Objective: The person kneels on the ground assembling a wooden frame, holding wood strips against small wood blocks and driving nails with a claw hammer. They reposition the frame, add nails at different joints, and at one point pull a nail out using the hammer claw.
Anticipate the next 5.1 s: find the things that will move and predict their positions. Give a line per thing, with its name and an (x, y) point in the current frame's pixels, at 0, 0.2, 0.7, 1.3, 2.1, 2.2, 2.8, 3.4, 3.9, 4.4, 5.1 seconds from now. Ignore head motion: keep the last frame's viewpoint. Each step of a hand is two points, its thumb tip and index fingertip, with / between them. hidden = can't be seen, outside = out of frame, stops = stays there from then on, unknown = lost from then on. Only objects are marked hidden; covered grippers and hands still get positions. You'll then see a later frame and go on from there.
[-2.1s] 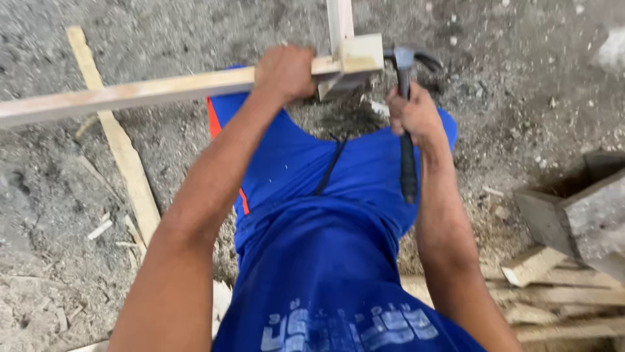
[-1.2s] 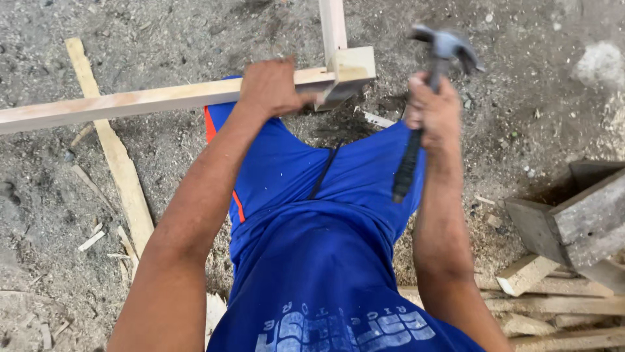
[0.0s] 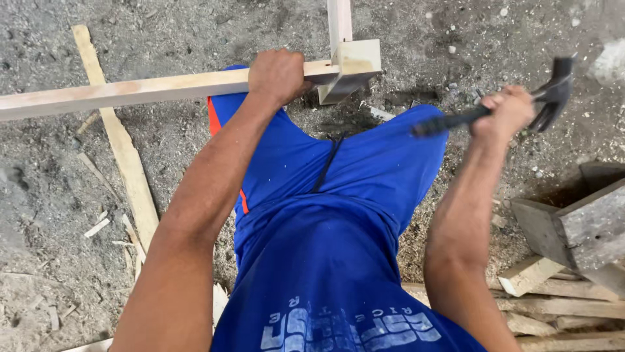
claw hammer with black grip: (510, 106) (408, 111) (407, 106) (454, 95) (472, 115) (388, 114) (404, 108) (438, 94) (411, 107) (411, 104) (506, 101)
left hand: (307, 85)/(292, 72) (304, 85)/(294, 72) (307, 87)/(296, 72) (304, 86)/(292, 72) (344, 95)/(306, 69) (341, 91)/(305, 68) (333, 93)/(302, 69) (335, 91)/(302, 64) (333, 93)/(304, 65) (333, 89)/(303, 62) (329, 91)/(298, 66)
right hand: (506, 81)/(507, 80) (390, 113)/(393, 109) (393, 112)/(397, 107) (445, 87)/(447, 86) (454, 101)/(447, 102) (387, 121)/(388, 110) (390, 108)/(395, 103) (427, 97)/(432, 93) (403, 106)/(404, 101) (404, 104)/(407, 100) (490, 83)/(490, 80)

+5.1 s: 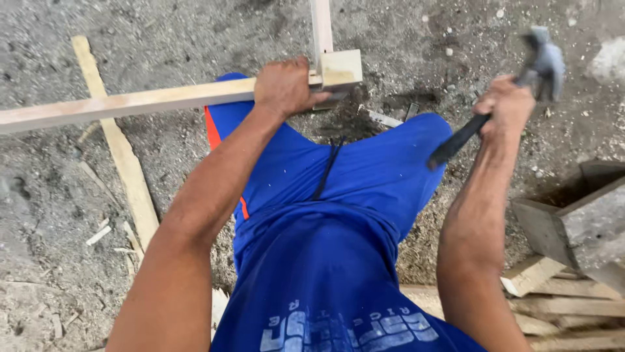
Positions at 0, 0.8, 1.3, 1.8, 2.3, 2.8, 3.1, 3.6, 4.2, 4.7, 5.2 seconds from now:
claw hammer with black grip: (505, 102) (403, 115) (407, 110) (408, 114) (411, 114) (501, 105) (501, 104) (503, 107) (385, 122) (381, 119) (387, 124)
right hand: (488, 85)/(488, 82) (393, 115)/(395, 113) (400, 108)/(400, 107) (399, 114)/(401, 112) (407, 112)/(406, 111) (386, 112)/(388, 109) (463, 84)/(469, 85) (480, 78)/(483, 79) (406, 100)/(414, 100) (405, 105)/(410, 104) (406, 104)/(410, 104)

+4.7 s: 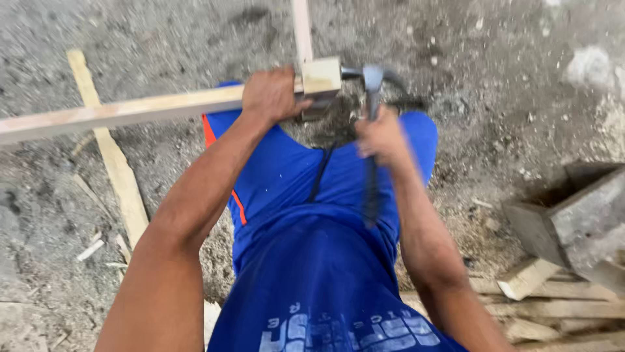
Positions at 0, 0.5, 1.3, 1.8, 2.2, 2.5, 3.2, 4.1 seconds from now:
claw hammer with black grip: (372, 125) (377, 130) (478, 110) (465, 104) (389, 123) (509, 100) (372, 128) (445, 111)
left hand: (311, 106)/(286, 81) (313, 104)/(292, 79) (313, 106)/(287, 83) (315, 106)/(291, 82) (312, 104)/(290, 82) (312, 109)/(289, 86) (313, 102)/(291, 77) (287, 101)/(280, 80)
right hand: (394, 112)/(398, 111) (395, 111)/(399, 110) (461, 97)/(466, 99) (448, 94)/(457, 95) (376, 129)/(385, 126) (494, 73)/(486, 77) (380, 121)/(386, 121) (429, 100)/(441, 97)

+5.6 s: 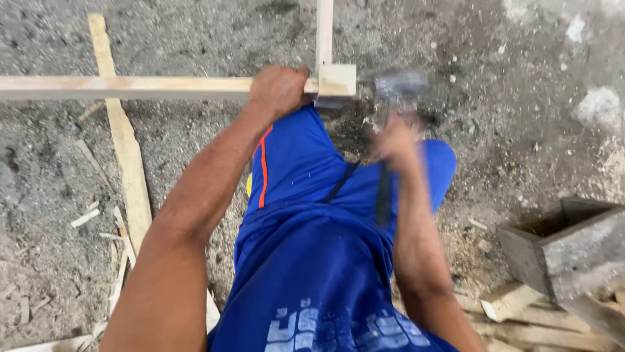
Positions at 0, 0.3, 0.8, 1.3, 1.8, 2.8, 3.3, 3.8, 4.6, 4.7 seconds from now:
claw hammer with black grip: (391, 132) (421, 126) (398, 136) (389, 133) (381, 138) (464, 137) (451, 134) (391, 140) (385, 160) (387, 160)
pale wooden frame: (219, 88) (221, 89) (222, 90) (223, 89) (224, 90) (221, 93) (216, 94) (218, 102) (221, 144) (223, 145)
left hand: (306, 101)/(297, 82) (323, 109)/(298, 82) (334, 108)/(301, 81) (333, 109)/(305, 82) (333, 106)/(304, 79) (331, 111)/(302, 84) (327, 111)/(296, 85) (325, 125)/(292, 98) (332, 158)/(302, 143) (334, 158)/(303, 143)
right hand: (405, 122)/(403, 128) (414, 122)/(423, 117) (389, 134)/(394, 129) (373, 133)/(379, 127) (379, 132)/(385, 130) (446, 119)/(452, 121) (438, 118)/(442, 121) (376, 123)/(386, 131) (372, 148)/(376, 148) (373, 148)/(376, 148)

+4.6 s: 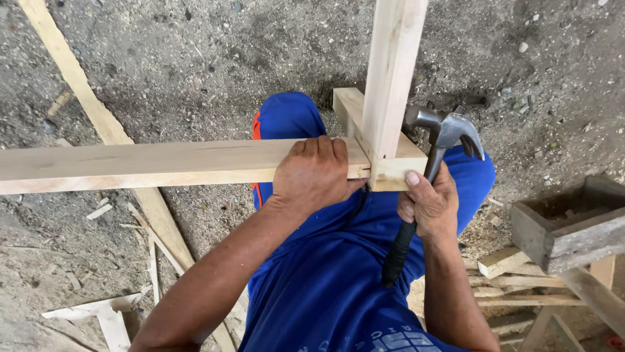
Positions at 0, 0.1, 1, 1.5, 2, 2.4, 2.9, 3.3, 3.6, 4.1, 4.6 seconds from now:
claw hammer with black grip: (425, 184) (427, 184) (445, 143) (534, 162) (467, 130) (399, 125) (398, 126) (554, 152) (441, 128) (435, 133) (430, 144)
pale wooden frame: (239, 163) (242, 165) (218, 121) (210, 98) (214, 95) (216, 91) (221, 92) (227, 90) (223, 87) (226, 88) (231, 94)
left hand: (365, 175)/(330, 158) (367, 176)/(332, 159) (339, 131)/(305, 98) (332, 108)/(290, 82) (339, 103)/(299, 76) (341, 99)/(301, 71) (346, 107)/(309, 76) (351, 103)/(314, 71) (347, 101)/(312, 68) (349, 101)/(313, 71) (351, 105)/(320, 77)
right hand: (412, 172)/(414, 163) (414, 173)/(414, 162) (456, 125)/(448, 112) (536, 145)/(538, 148) (471, 125)/(461, 123) (386, 126)/(390, 119) (387, 125)/(393, 117) (563, 130)/(552, 131) (424, 136)/(431, 129) (418, 140)/(426, 133) (411, 146)/(418, 143)

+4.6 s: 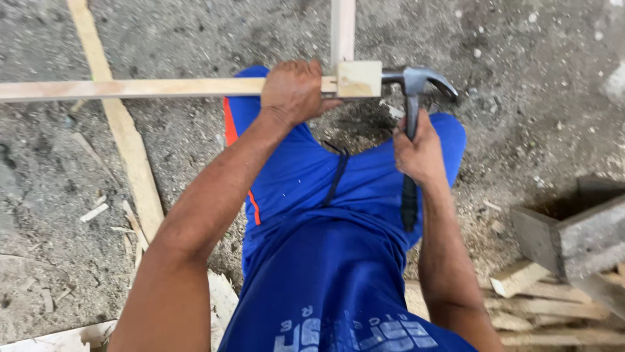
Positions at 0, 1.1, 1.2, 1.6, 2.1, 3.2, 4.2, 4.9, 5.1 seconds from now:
claw hammer with black grip: (411, 129) (404, 130) (406, 128) (404, 126) (390, 116) (395, 136) (380, 147) (393, 146) (408, 126)
pale wooden frame: (230, 87) (237, 135) (240, 136) (236, 134) (222, 110) (213, 91) (221, 91) (224, 93) (228, 99)
left hand: (337, 102)/(308, 75) (357, 143)/(320, 133) (360, 142)/(319, 132) (353, 146)/(316, 133) (339, 130)/(303, 104) (323, 108)/(291, 83) (328, 107)/(302, 82) (332, 111)/(308, 86) (333, 112)/(310, 85)
right hand: (393, 133)/(400, 128) (395, 122)/(397, 120) (396, 122)/(398, 119) (393, 123)/(395, 119) (383, 113)/(384, 110) (385, 142)/(389, 136) (385, 148)/(388, 142) (384, 145)/(390, 140) (395, 118)/(403, 120)

